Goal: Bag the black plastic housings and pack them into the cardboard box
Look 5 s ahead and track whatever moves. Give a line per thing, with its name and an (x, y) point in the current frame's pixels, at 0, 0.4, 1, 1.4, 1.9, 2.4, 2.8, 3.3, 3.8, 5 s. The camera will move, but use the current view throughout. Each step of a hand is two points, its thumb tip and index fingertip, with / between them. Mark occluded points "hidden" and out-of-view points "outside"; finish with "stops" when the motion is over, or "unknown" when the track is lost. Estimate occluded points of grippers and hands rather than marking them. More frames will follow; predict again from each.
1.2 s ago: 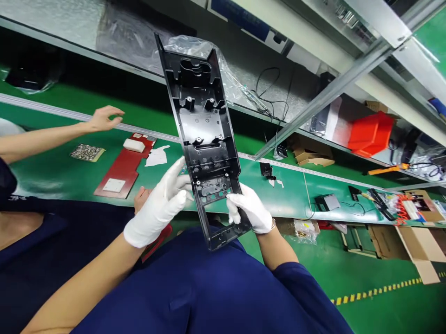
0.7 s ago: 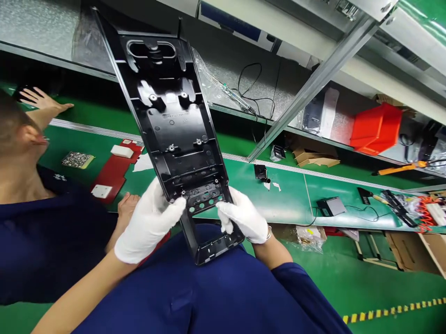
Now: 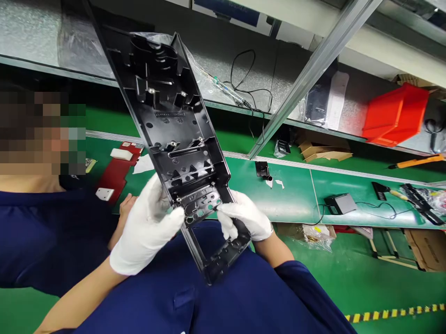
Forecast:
black plastic housing: (178, 156) (182, 158) (185, 162) (182, 164) (169, 163) (165, 162) (171, 164) (171, 167) (171, 170) (168, 176)
left hand: (188, 202)/(182, 168) (184, 207)/(177, 160) (180, 207)/(165, 163) (176, 209)/(163, 166) (165, 214)/(164, 184) (164, 217)/(164, 194) (165, 219)/(161, 184) (163, 227)/(161, 174) (164, 231)/(158, 178) (155, 222)/(151, 176)
right hand: (216, 207)/(222, 212) (214, 207)/(225, 216) (214, 209)/(229, 226) (211, 211)/(226, 227) (203, 218)/(211, 218) (205, 218)/(211, 218) (205, 217)/(213, 223) (205, 217)/(217, 229) (204, 220)/(225, 240) (198, 218)/(216, 236)

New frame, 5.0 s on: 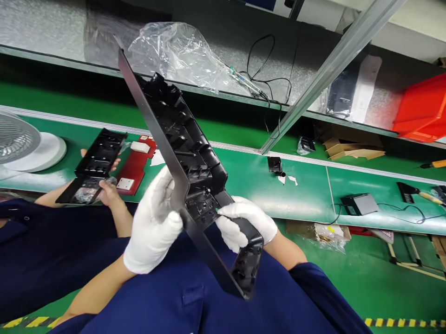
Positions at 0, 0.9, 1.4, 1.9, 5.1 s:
black plastic housing: (190, 167) (179, 166) (170, 164) (166, 166) (175, 177)
left hand: (180, 212)/(173, 167) (162, 209)/(153, 172) (154, 199)/(163, 176) unknown
right hand: (218, 211)/(236, 230) (204, 211)/(224, 231) (201, 212)/(214, 228) (201, 208)/(211, 225) (200, 238)/(207, 223)

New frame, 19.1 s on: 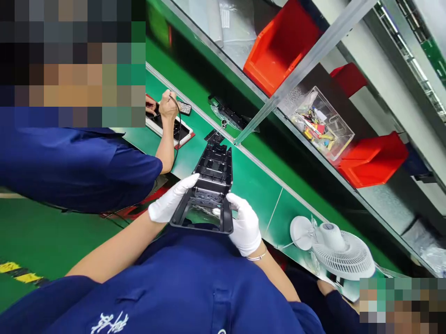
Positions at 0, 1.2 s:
black plastic housing: (210, 182) (204, 164)
left hand: (204, 176)/(217, 180) (196, 156)/(209, 166)
right hand: (215, 211)/(221, 195) (208, 185)/(213, 170)

